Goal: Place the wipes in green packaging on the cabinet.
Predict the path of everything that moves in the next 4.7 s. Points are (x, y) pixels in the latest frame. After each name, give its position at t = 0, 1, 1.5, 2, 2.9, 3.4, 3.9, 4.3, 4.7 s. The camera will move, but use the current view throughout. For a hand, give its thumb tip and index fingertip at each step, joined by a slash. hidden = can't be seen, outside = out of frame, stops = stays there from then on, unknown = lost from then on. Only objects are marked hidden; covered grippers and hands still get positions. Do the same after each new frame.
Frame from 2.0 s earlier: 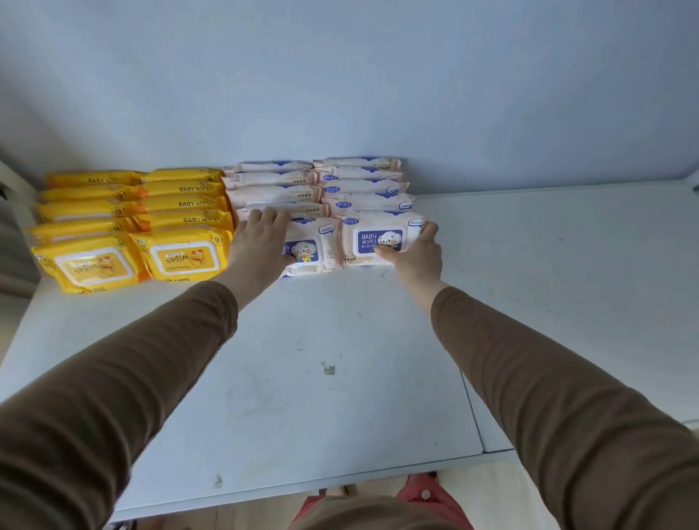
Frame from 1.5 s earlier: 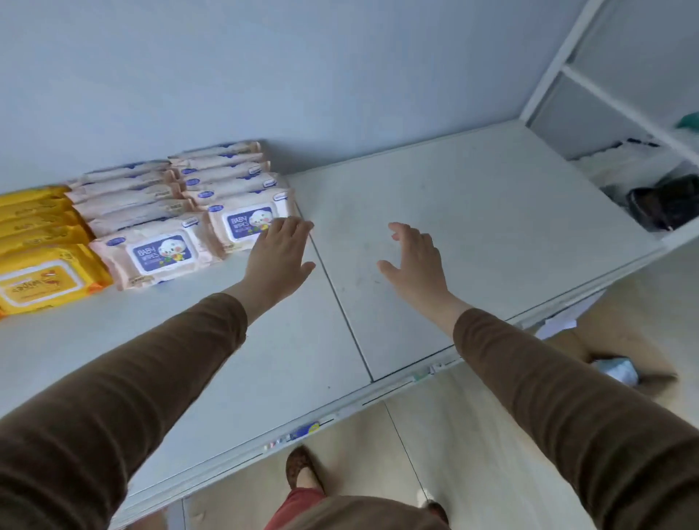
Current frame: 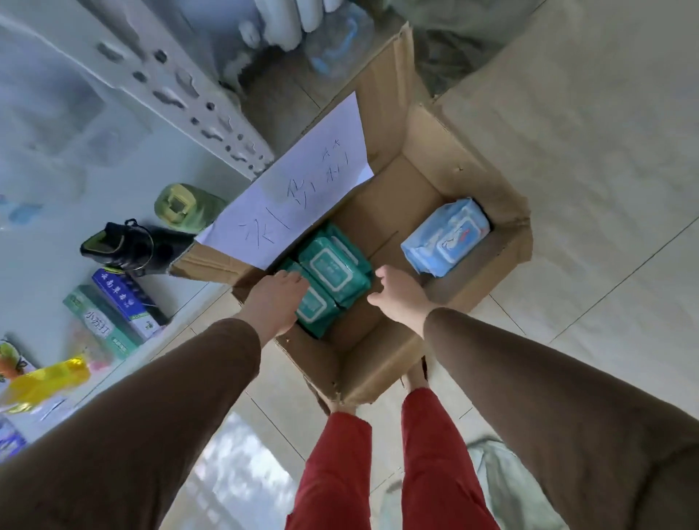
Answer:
green wipes pack: (310, 299) (316, 312) outside hidden outside outside outside stops
green wipes pack: (335, 264) (341, 280) outside hidden outside outside outside stops
left hand: (286, 308)/(303, 287) (300, 325)/(310, 295) outside unknown
right hand: (370, 295)/(379, 273) (353, 306)/(365, 288) outside unknown

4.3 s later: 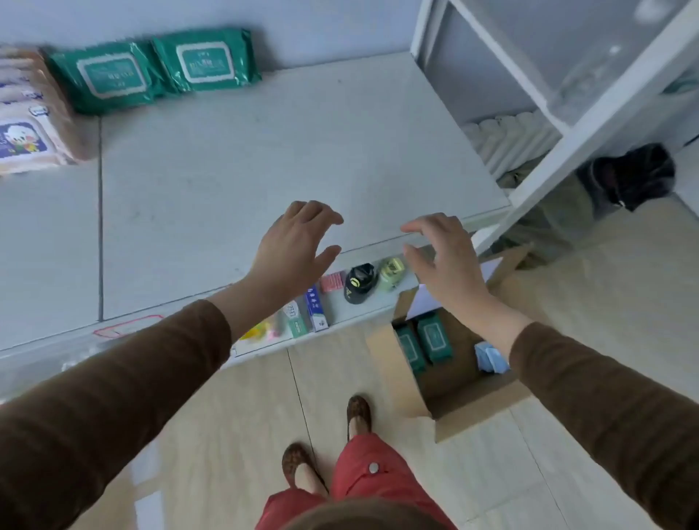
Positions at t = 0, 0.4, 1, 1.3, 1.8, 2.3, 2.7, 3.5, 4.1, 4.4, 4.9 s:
green wipes pack: (410, 349) (410, 349) (410, 349) (410, 357) (417, 360) (462, 352) (359, 321) (117, 117) (122, 94) (120, 91) (111, 91)
green wipes pack: (435, 338) (435, 338) (435, 338) (433, 335) (444, 334) (504, 327) (450, 264) (219, 95) (205, 69) stops
left hand: (337, 247)/(338, 222) (441, 351)/(443, 331) (410, 348)/(419, 342) (408, 346)/(417, 340) (413, 356)/(419, 347) (462, 361)/(451, 340) (364, 335)/(343, 321) (119, 124)/(100, 93) (117, 99)/(96, 60) (117, 93)/(94, 60) (156, 129)/(136, 94)
right hand: (410, 245)/(406, 231) (498, 348)/(496, 338) (443, 354)/(449, 364) (437, 335)/(442, 356) (442, 335)/(445, 342) (515, 333)/(506, 327) (475, 270)/(445, 258) (227, 101)/(236, 83) (212, 79)/(242, 63) (212, 88)/(237, 65) (245, 133)/(258, 105)

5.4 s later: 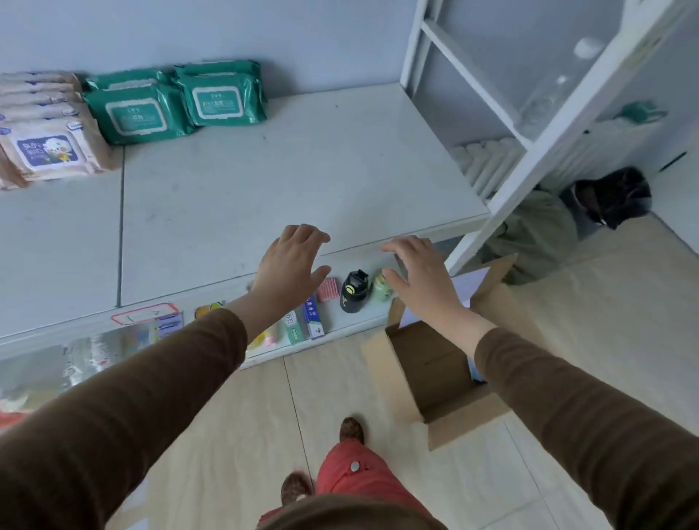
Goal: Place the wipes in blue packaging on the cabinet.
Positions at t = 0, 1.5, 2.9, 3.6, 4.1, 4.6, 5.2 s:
blue wipes pack: (475, 369) (492, 363) (441, 361) (327, 260) (295, 127) (300, 91) (299, 78)
blue wipes pack: hidden hidden (486, 336) (431, 230) (393, 145) (323, 126) (303, 118)
left hand: (326, 267)/(325, 240) (508, 369)/(488, 351) (460, 362)/(445, 349) (333, 277)/(319, 245) (299, 131)/(291, 107) (299, 86)/(293, 69) (283, 79)/(278, 64)
right hand: (388, 269)/(385, 251) (519, 353)/(519, 342) (504, 344)/(510, 330) (450, 242)/(457, 211) (402, 137)/(408, 120) (337, 113)/(336, 95) (310, 104)/(330, 83)

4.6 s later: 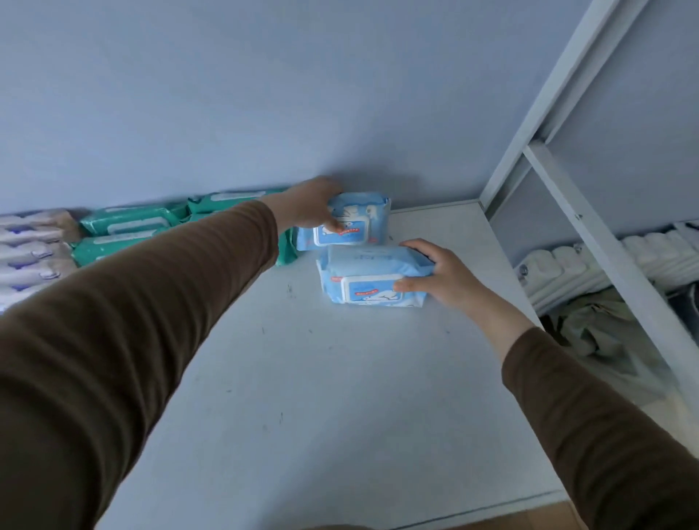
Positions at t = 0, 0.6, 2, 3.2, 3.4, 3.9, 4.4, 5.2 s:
blue wipes pack: (347, 222) (348, 202) (346, 195) stops
blue wipes pack: (374, 275) (349, 249) (358, 239) stops
left hand: (346, 230)/(341, 200) (326, 215)/(323, 193) (212, 269)/(174, 216) (53, 329)/(16, 277) outside outside outside outside
right hand: (394, 289)/(395, 255) (358, 255)/(389, 222) (266, 267)/(268, 208) (87, 319)/(73, 258) (24, 345)/outside (50, 324)/outside outside outside

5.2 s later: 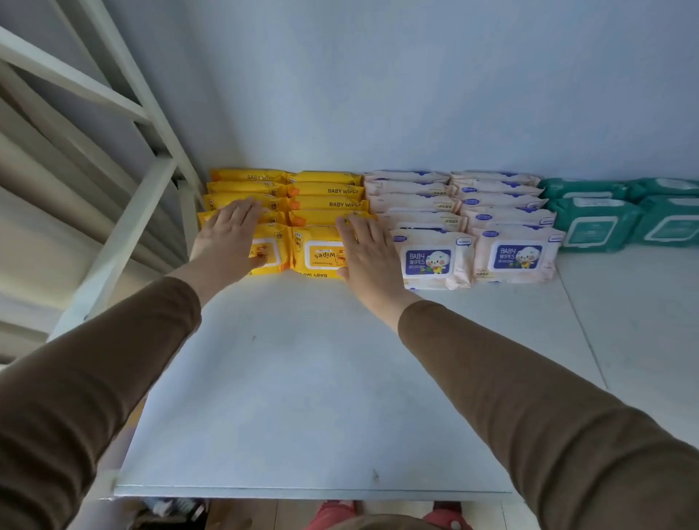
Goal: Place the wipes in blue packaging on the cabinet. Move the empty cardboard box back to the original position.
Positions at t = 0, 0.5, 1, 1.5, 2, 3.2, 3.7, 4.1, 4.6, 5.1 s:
left hand: (269, 259)/(257, 199) (420, 337)/(418, 290) outside outside outside outside outside outside outside outside
right hand: (343, 272)/(345, 225) (529, 342)/(523, 309) outside outside outside outside outside outside outside outside/(138, 523)

